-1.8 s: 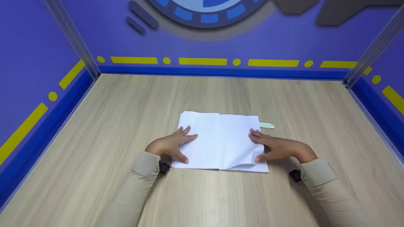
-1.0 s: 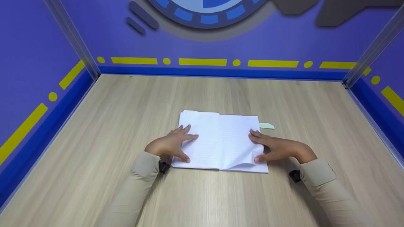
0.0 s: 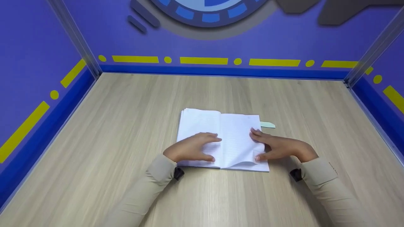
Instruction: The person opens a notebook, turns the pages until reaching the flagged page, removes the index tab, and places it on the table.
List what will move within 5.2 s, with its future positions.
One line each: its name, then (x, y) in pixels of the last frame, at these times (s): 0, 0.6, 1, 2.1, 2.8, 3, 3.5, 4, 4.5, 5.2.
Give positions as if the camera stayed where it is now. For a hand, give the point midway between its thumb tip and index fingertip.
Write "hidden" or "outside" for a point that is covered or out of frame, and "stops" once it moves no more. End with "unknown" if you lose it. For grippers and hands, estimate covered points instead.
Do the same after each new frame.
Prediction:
left hand: (219, 152) (242, 156) (249, 161) (250, 159) (247, 150) (247, 145) (236, 128) (221, 128) (210, 126) (205, 141)

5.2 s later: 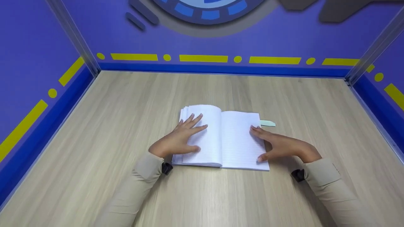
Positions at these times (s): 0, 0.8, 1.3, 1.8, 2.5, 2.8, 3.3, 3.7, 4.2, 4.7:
left hand: (205, 139) (195, 149) unknown

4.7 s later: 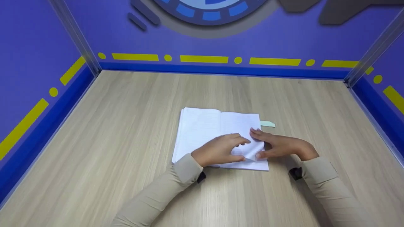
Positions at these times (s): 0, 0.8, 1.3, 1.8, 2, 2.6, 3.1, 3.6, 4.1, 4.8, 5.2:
left hand: (248, 153) (253, 158) (251, 156) (248, 149) (248, 143) (232, 125) (217, 125) (208, 129) (201, 145) (196, 144) (196, 145)

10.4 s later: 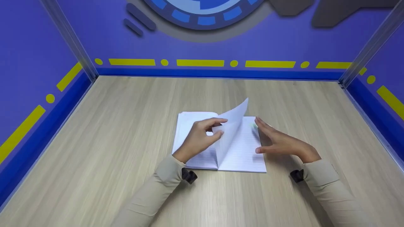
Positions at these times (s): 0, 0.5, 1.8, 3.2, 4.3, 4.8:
left hand: (227, 129) (216, 130) (199, 150) unknown
right hand: (258, 137) (256, 140) (255, 150) (254, 135) (260, 122) (260, 126)

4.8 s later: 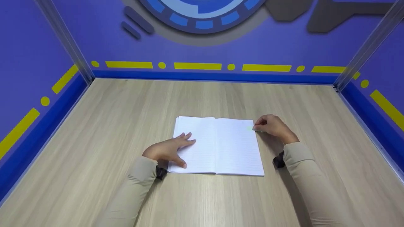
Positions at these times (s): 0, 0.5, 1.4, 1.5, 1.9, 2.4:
pale green index tab: (253, 128) (253, 127) (258, 129) (260, 129) (264, 130) (268, 130)
right hand: (257, 129) (258, 130) (262, 130) (263, 130) (267, 130) (271, 131)

